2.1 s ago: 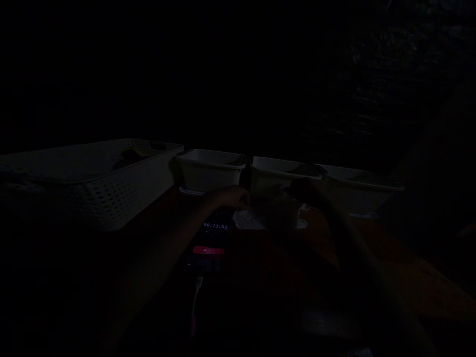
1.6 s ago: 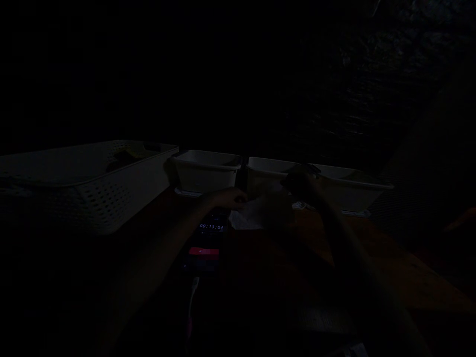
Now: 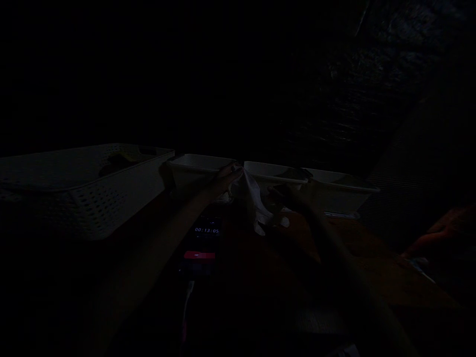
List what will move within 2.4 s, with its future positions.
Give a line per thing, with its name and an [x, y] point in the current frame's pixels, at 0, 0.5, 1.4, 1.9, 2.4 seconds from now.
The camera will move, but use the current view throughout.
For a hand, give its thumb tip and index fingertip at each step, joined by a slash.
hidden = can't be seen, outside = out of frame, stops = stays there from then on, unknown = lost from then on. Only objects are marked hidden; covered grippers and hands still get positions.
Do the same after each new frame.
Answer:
white glove: [255, 200] [251, 196] [247, 192] [240, 193] [242, 189]
left hand: [244, 169]/[244, 169] [240, 167]/[241, 169] [224, 160]/[224, 159] [241, 171]/[240, 169] [233, 162]/[231, 161]
right hand: [269, 189]/[271, 198] [254, 205]/[256, 205] [267, 191]/[272, 197] [254, 217]/[250, 193] [248, 212]/[244, 203]

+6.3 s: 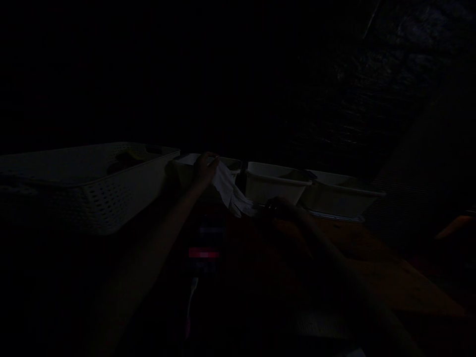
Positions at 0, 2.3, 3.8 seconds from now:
white glove: [231, 192] [236, 190] [241, 191]
left hand: [218, 159]/[218, 158] [220, 156]/[220, 155] [235, 166]/[232, 163]

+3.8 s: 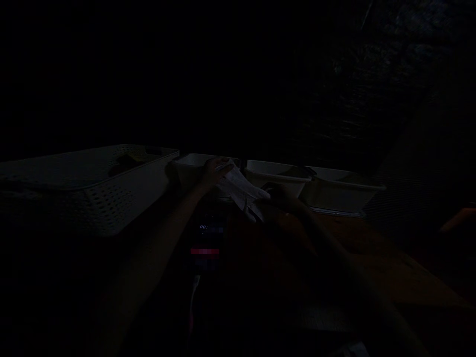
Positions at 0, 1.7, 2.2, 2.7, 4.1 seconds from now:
left hand: [234, 165]/[231, 162] [216, 174]/[215, 173] [211, 173]/[210, 171] [214, 174]/[212, 174] [212, 174]/[211, 179]
right hand: [259, 202]/[264, 196] [268, 192]/[268, 196] [262, 202]/[261, 200] unknown

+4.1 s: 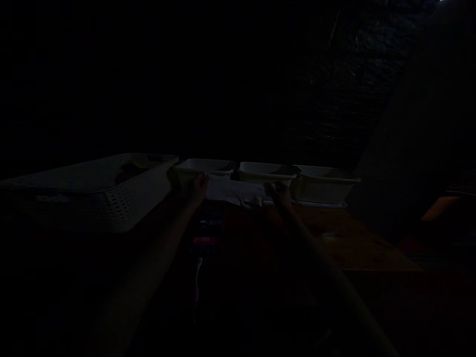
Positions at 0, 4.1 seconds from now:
right hand: [268, 182]/[269, 187] [255, 201]/[255, 198]

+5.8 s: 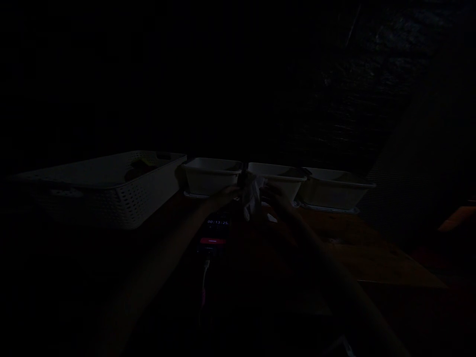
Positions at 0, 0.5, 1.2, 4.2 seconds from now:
white glove: [251, 198] [249, 200] [245, 197] [238, 188]
left hand: [244, 188]/[248, 193] [246, 194]/[244, 190] [248, 195]/[247, 183] [235, 181]/[233, 168]
right hand: [262, 188]/[261, 186] [255, 194]/[254, 191] [253, 201]/[252, 185] [264, 191]/[265, 187]

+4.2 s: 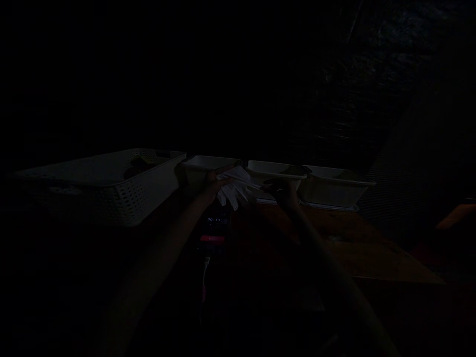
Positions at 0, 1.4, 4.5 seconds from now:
right hand: [264, 188]/[265, 185] [253, 196]/[250, 196] unknown

